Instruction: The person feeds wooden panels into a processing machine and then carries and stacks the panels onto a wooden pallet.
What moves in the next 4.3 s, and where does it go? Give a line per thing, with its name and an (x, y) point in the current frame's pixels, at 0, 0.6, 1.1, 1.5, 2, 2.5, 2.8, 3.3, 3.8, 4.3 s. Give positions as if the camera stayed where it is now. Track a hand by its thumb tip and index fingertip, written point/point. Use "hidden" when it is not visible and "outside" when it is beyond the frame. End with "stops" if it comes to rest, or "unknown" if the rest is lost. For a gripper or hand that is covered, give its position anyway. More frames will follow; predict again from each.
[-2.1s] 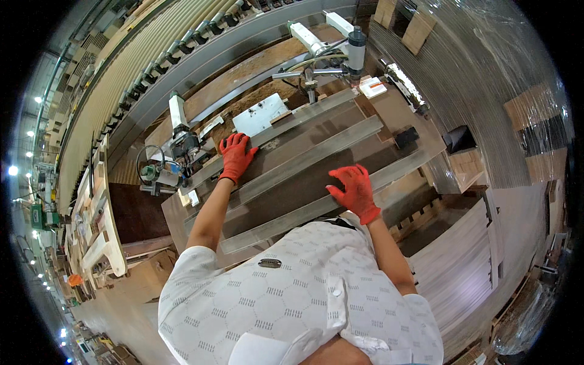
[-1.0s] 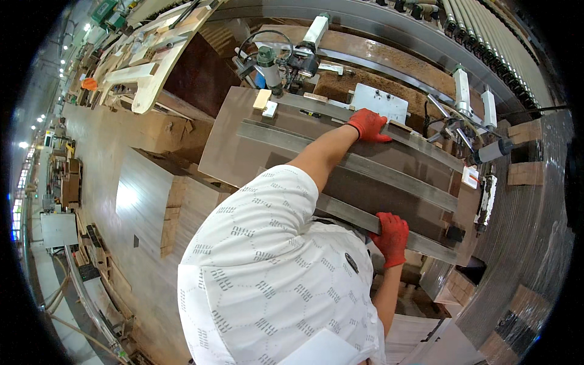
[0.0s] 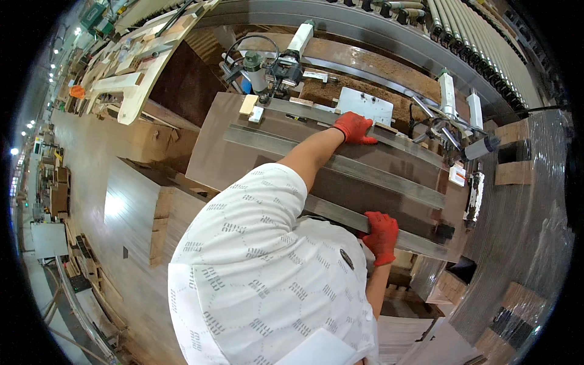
long gray wooden panel strip: (367, 130) (367, 130) (363, 129) (362, 129) (368, 125) (353, 163) (358, 168) stops
long gray wooden panel strip: (360, 222) (360, 222) (360, 222) (360, 222) (360, 222) (356, 221) (364, 226) (378, 147) (358, 132) (352, 125)
left hand: (374, 143)/(362, 128) (377, 144)/(364, 129) (373, 143)/(364, 127) (363, 140)/(362, 125) (364, 136)/(363, 122) (344, 174)/(350, 154) (352, 192)/(368, 166) (359, 151)/(363, 132) (346, 138)/(350, 124) (347, 132)/(349, 119)
right hand: (363, 232)/(367, 215) (365, 231)/(367, 214) (363, 232)/(365, 215) (358, 230)/(362, 215) (356, 227)/(361, 212) (352, 229)/(360, 214) (352, 230)/(363, 215) (377, 207)/(390, 197) (364, 216)/(373, 211) (365, 216)/(372, 213)

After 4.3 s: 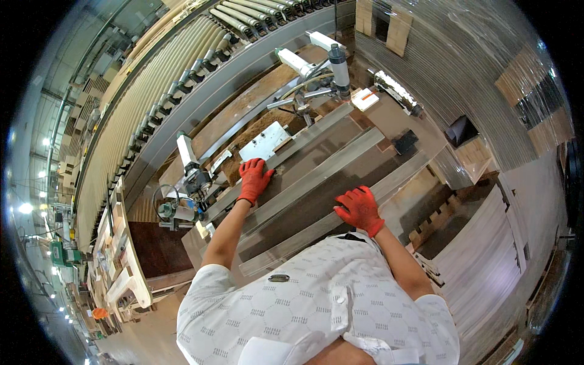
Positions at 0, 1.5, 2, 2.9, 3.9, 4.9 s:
long gray wooden panel strip: (267, 165) (275, 161) (274, 159) (270, 162) (271, 157) (282, 194)
stack of gray wooden panel strips: (297, 193) (297, 193) (297, 193) (297, 193) (297, 193) (287, 199)
left hand: (271, 172)/(264, 162) (285, 162)/(271, 160) (285, 161)/(270, 161) (284, 162)/(269, 162) (275, 164)/(266, 154) (278, 213)/(271, 197)
right hand: (336, 210)/(339, 201) (372, 326)/(302, 303) (359, 323)/(295, 299) (337, 234)/(312, 194) (341, 224)/(335, 206) (357, 155)/(344, 140)

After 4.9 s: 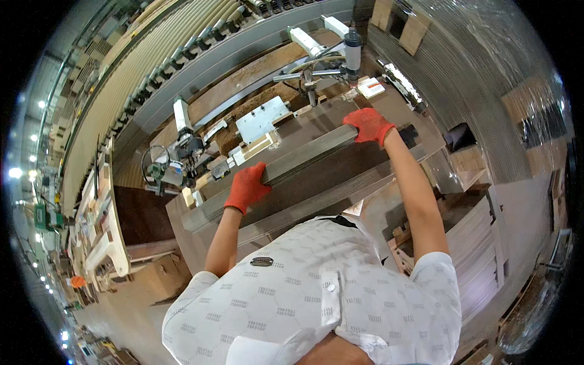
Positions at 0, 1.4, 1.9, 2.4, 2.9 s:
left hand: (268, 188)/(263, 170) (191, 223)/(191, 215) (212, 223)/(199, 212) (201, 239)/(192, 229) (193, 239)/(182, 228)
right hand: (354, 140)/(343, 123) (393, 109)/(387, 107) (373, 93)/(370, 96) (377, 125)/(368, 122) (369, 112)/(358, 113)

